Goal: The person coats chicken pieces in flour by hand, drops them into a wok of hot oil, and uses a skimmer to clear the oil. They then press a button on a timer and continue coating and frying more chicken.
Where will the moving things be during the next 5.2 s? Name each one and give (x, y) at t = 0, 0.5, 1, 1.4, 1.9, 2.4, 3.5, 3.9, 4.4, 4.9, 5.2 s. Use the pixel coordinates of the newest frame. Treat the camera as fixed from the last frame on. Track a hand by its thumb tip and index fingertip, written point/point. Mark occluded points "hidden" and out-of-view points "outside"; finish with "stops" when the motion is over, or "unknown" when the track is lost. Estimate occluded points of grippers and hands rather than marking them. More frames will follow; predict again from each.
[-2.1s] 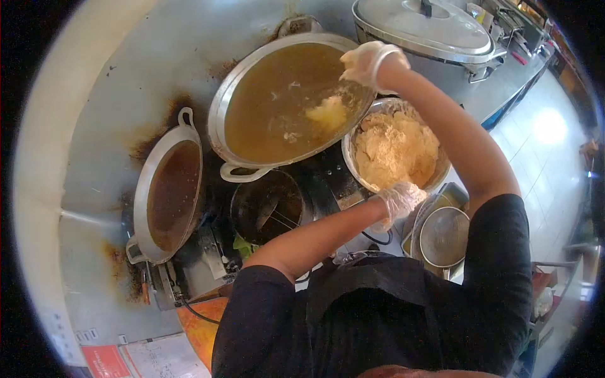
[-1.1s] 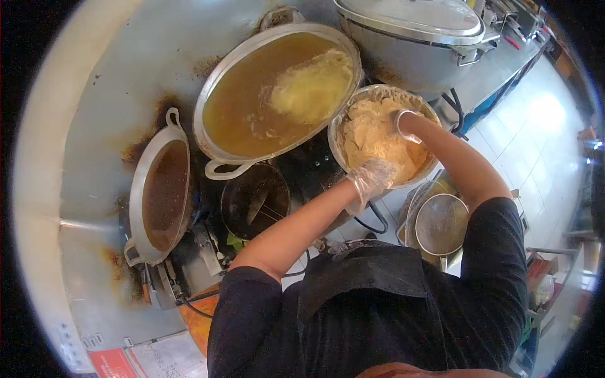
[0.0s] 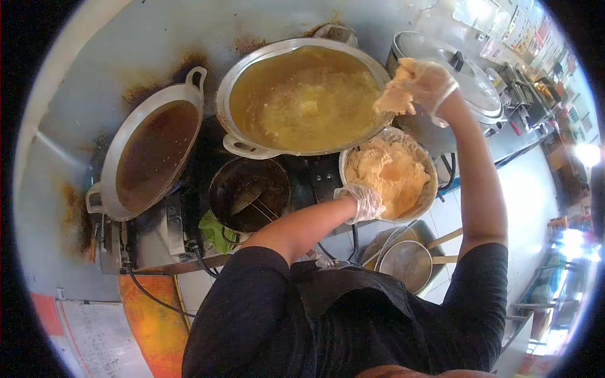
flour-coated chicken piece: (395, 96) (314, 125) hidden hidden hidden hidden hidden hidden hidden hidden hidden
flour-coated chicken piece: hidden hidden hidden hidden hidden hidden (401, 175) (394, 169) (402, 164) (412, 158) (410, 156)
flour-coated chicken piece: hidden hidden hidden hidden hidden hidden (381, 158) (373, 147) hidden hidden hidden
left hand: (380, 209)/(373, 207) (373, 212)/(370, 209) (380, 208)/(373, 205) (390, 160)/(385, 153) (381, 158)/(377, 151) (368, 162)/(366, 158) (381, 162)/(378, 158) (380, 160)/(380, 157) (382, 165)/(378, 160) (388, 171)/(385, 163) (383, 167)/(380, 163)
right hand: (400, 82)/(404, 74) (330, 124)/(327, 117) (412, 144)/(412, 139) (419, 177)/(416, 172) (416, 169)/(416, 163) (414, 175)/(414, 168) (405, 193)/(405, 189) (394, 183)/(398, 178) (402, 185)/(401, 181) (417, 169)/(417, 165) (416, 165)/(417, 162)

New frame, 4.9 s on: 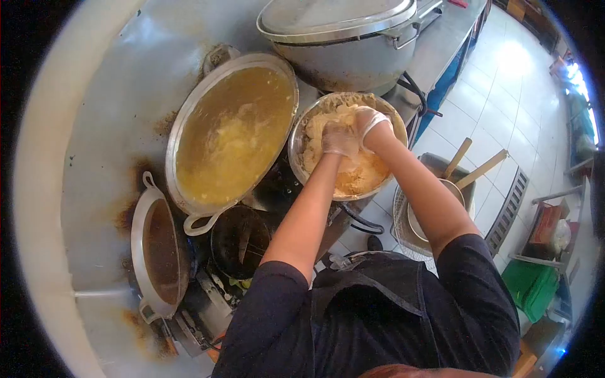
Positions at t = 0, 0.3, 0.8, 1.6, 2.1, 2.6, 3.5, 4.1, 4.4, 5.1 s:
flour-coated chicken piece: (352, 117) (351, 115) (353, 106) (268, 117) hidden hidden hidden hidden hidden hidden
flour-coated chicken piece: hidden hidden (345, 148) (337, 164) (217, 122) (199, 154) hidden hidden hidden hidden
left hand: (348, 139)/(342, 133) (341, 139)/(337, 136) (346, 153)/(345, 151) (339, 168)/(336, 164) (192, 131)/(193, 127) (188, 150)/(188, 151) (348, 157)/(347, 150) (337, 154)/(335, 149) (334, 140)/(330, 136) (325, 135)/(326, 133)
right hand: (364, 124)/(363, 120) (363, 120)/(363, 115) (352, 109)/(347, 100) (269, 105)/(261, 93) (305, 68)/(307, 56) (366, 127)/(367, 116) (386, 133)/(383, 127) (368, 147)/(368, 138) (353, 147)/(352, 131) (354, 130)/(355, 120)

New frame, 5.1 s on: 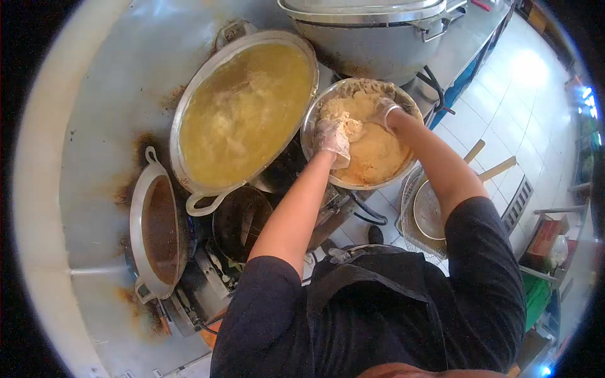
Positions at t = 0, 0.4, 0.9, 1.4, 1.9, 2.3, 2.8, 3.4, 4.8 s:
flour-coated chicken piece: hidden hidden hidden (369, 101) (379, 101) (365, 89) (276, 98) hidden hidden
flour-coated chicken piece: (346, 127) (344, 121) (342, 114) (341, 108) (333, 113) (351, 130) (368, 146) (243, 108) hidden
left hand: (339, 120)/(341, 118) (345, 129)/(343, 130) (346, 120)/(341, 114) (345, 115)/(345, 110) (346, 117)/(347, 112) (355, 144)/(354, 137) (368, 137)/(380, 145) (230, 106)/(238, 100) unknown
right hand: (369, 118)/(371, 108) (374, 115)/(377, 109) (363, 117)/(371, 109) (371, 118)/(370, 107) (372, 116)/(372, 107) (368, 90)/(361, 76) (275, 87)/(268, 81) (316, 39)/(323, 36) unknown

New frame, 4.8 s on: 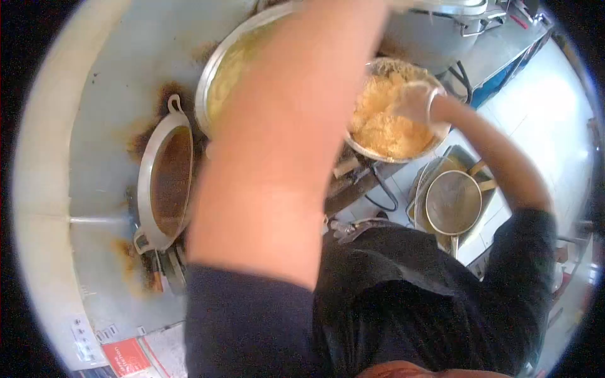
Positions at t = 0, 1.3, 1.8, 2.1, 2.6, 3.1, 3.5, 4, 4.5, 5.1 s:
flour-coated chicken piece: hidden hidden hidden hidden hidden hidden hidden (407, 89) (402, 108) (397, 100)
flour-coated chicken piece: hidden hidden hidden hidden (373, 109) (379, 112) (380, 96) (377, 102) (374, 108) hidden

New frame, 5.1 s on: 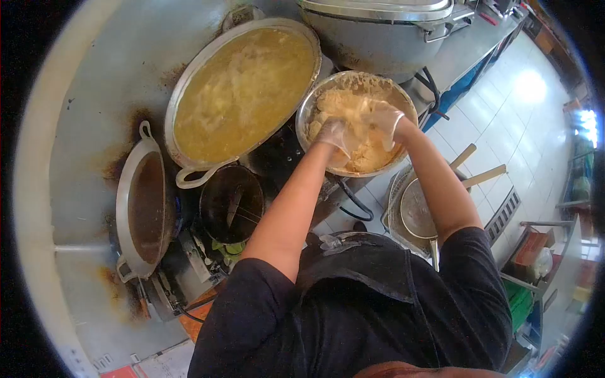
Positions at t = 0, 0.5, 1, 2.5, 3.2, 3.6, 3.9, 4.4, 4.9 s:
flour-coated chicken piece: (361, 113) (369, 117) (367, 102) (278, 92) hidden hidden hidden hidden hidden
flour-coated chicken piece: hidden hidden hidden (376, 116) (250, 123) hidden hidden hidden hidden
left hand: (344, 123)/(352, 125) (353, 105)/(366, 113) (359, 109)/(371, 107) (363, 130)/(367, 121) (249, 119)/(243, 121) (318, 102)/(311, 98) (358, 141)/(356, 137) (345, 134)/(342, 131) (345, 122)/(345, 118)
right hand: (370, 129)/(363, 114) (374, 125)/(368, 107) (371, 110)/(368, 95) (296, 43)/(294, 34) (377, 69)/(375, 54) (394, 94)/(395, 91) (403, 125)/(393, 122) (390, 142)/(388, 136) (383, 114)/(379, 108)

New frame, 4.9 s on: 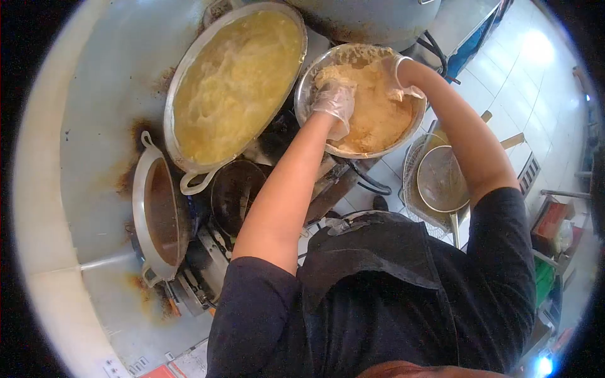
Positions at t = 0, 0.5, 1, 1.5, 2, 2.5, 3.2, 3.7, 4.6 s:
flour-coated chicken piece: hidden hidden hidden (373, 57) (366, 83) (364, 85) (265, 55) hidden hidden
flour-coated chicken piece: hidden hidden hidden hidden (334, 81) (336, 79) (360, 105) (359, 105) (243, 114)
left hand: (346, 100)/(346, 95) (352, 107)/(346, 100) (350, 98)/(344, 91) (343, 80)/(341, 78) (345, 84)/(341, 82) (339, 92)/(335, 90) (361, 109)/(358, 107) (362, 113)/(358, 109) (237, 107)/(239, 105)
right hand: (387, 86)/(381, 81) (369, 95)/(370, 89) (365, 91)/(372, 85) (376, 75)/(373, 63) (369, 102)/(364, 90) (369, 93)/(367, 85) (269, 58)/(263, 51) (269, 27)/(266, 19) (382, 70)/(384, 64)

